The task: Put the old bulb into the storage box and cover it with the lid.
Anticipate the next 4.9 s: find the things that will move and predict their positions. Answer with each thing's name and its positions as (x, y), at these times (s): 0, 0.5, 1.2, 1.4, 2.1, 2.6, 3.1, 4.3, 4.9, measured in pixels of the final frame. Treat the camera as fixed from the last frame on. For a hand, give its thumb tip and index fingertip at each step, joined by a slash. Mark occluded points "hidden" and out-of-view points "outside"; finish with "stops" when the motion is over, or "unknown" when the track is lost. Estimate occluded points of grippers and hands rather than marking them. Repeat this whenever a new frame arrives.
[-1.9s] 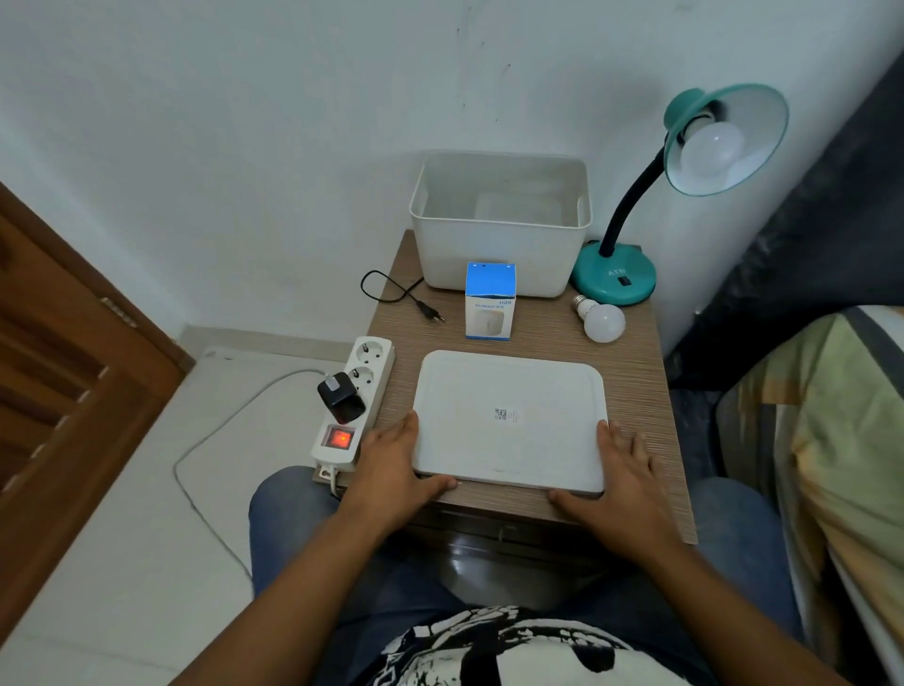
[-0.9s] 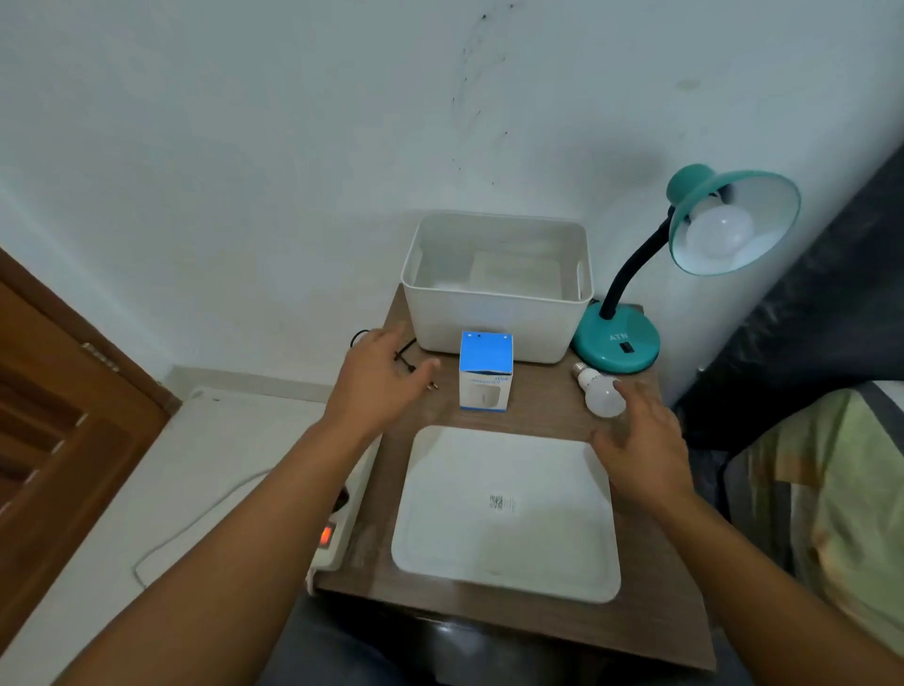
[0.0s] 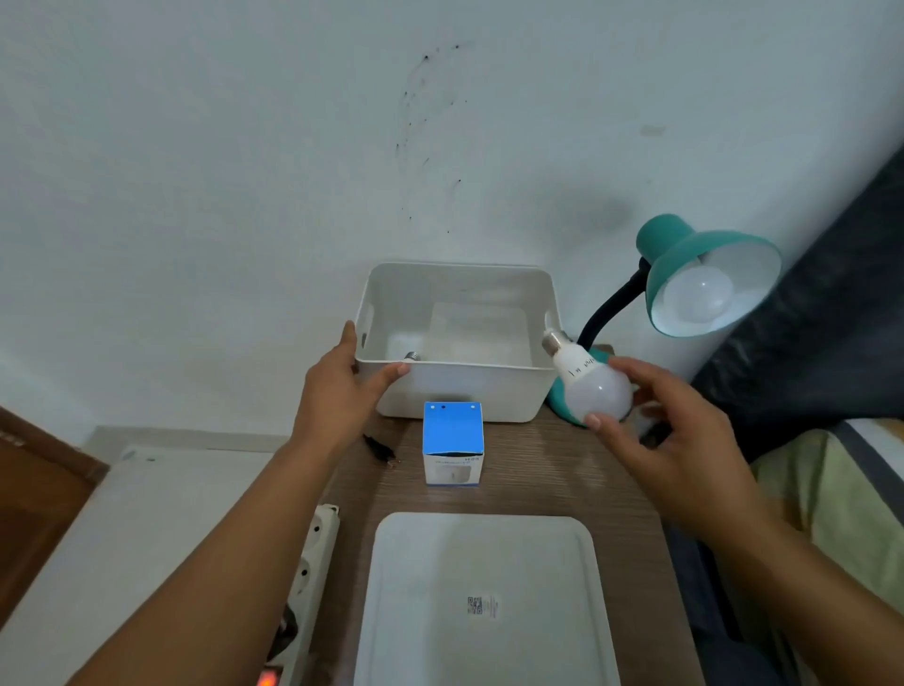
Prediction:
white light bulb: (592, 386) (516, 335) (508, 336) (508, 336) (508, 336) (508, 336) (508, 336) hidden hidden
white storage box lid: (484, 611) (484, 611) (484, 611) (484, 611) (487, 619) (495, 606) (485, 457) (462, 309) (464, 313)
left hand: (406, 359)/(349, 317) (401, 357)/(347, 316) (392, 394)/(346, 337) (409, 474)/(375, 410) outside/(372, 593) outside/(361, 594) (427, 566)/(351, 456) (419, 359)/(369, 302) (419, 359)/(372, 307)
right hand: (592, 424)/(606, 365) (501, 347)/(521, 321) (537, 384)/(553, 337) (561, 476)/(574, 424) outside/(568, 611) outside/(595, 611) (560, 578)/(589, 454) (512, 368)/(540, 304) (512, 371)/(538, 309)

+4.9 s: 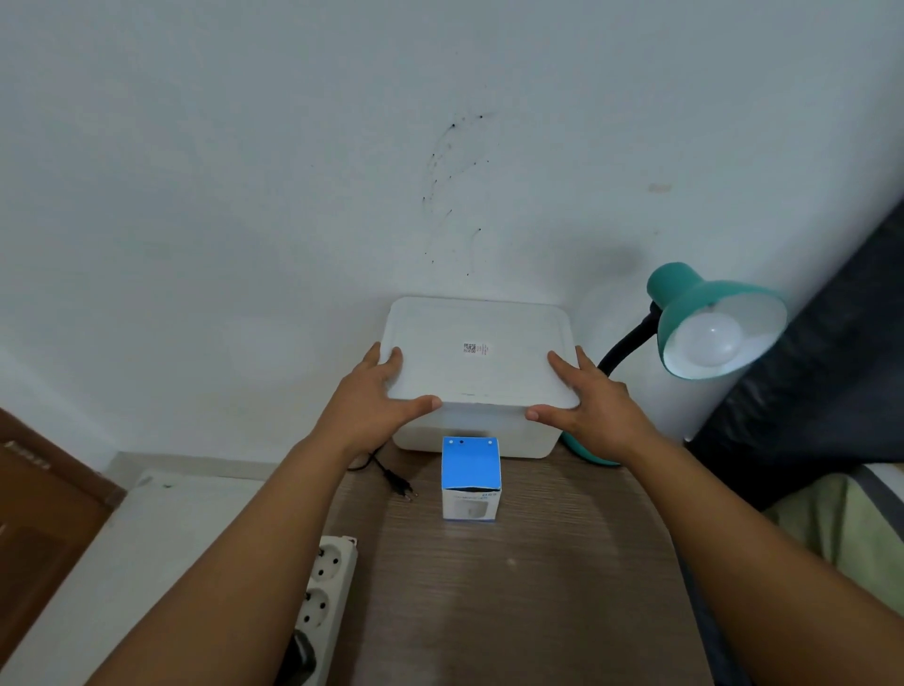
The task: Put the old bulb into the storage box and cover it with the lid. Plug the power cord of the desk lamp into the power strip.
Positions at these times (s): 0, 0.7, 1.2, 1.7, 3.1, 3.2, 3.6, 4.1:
black power plug with cord: (397, 482) (397, 482) (399, 488) (405, 479) (334, 555) stops
left hand: (438, 396)/(393, 345) (355, 486)/(338, 434) (292, 581)/(296, 533) (302, 601)/(311, 554) (297, 598)/(304, 560) stops
right hand: (528, 410)/(552, 349) (523, 448)/(530, 405) (374, 520)/(379, 481) (380, 497)/(391, 471) (309, 577)/(315, 557) (312, 579)/(312, 557) (326, 562)/(311, 552) (325, 567)/(318, 566)

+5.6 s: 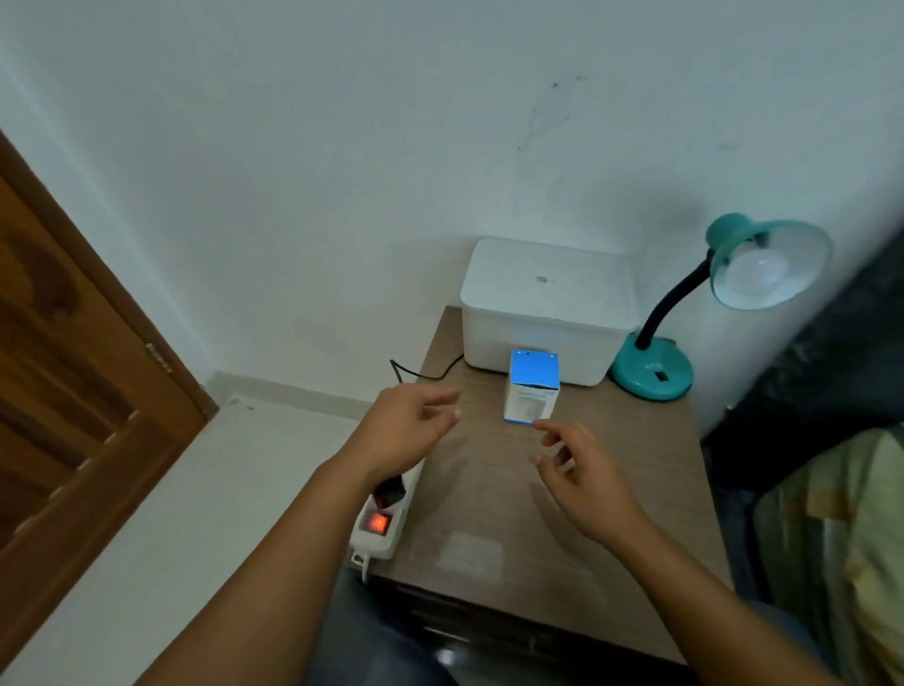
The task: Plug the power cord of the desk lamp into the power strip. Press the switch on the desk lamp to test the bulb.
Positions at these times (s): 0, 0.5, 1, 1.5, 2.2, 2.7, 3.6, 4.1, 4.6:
left hand: (460, 409)/(463, 386) (602, 461)/(598, 432) (647, 431)/(638, 382) (664, 434)/(644, 374) stops
right hand: (537, 456)/(531, 420) (673, 493)/(670, 461) (672, 435)/(689, 399) (660, 408)/(675, 369) stops

